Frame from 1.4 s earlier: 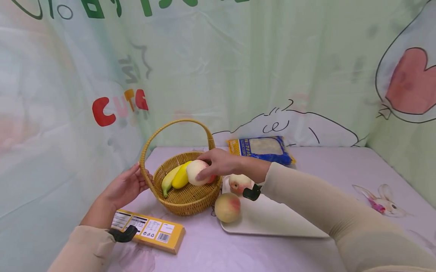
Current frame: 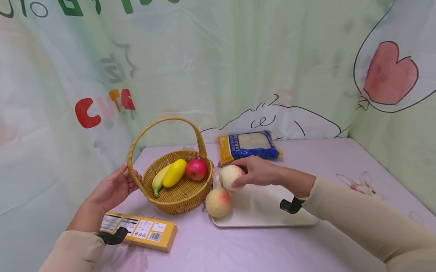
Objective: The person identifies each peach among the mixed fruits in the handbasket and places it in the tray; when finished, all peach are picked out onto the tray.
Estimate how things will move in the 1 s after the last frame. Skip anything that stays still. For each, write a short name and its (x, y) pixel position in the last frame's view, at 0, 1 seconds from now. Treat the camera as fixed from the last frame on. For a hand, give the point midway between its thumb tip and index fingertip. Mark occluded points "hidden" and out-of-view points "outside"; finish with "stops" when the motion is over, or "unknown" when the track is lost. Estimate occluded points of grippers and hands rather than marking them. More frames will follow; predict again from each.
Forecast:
pale white peach: (232, 178) (243, 193)
right hand: (240, 177) (251, 195)

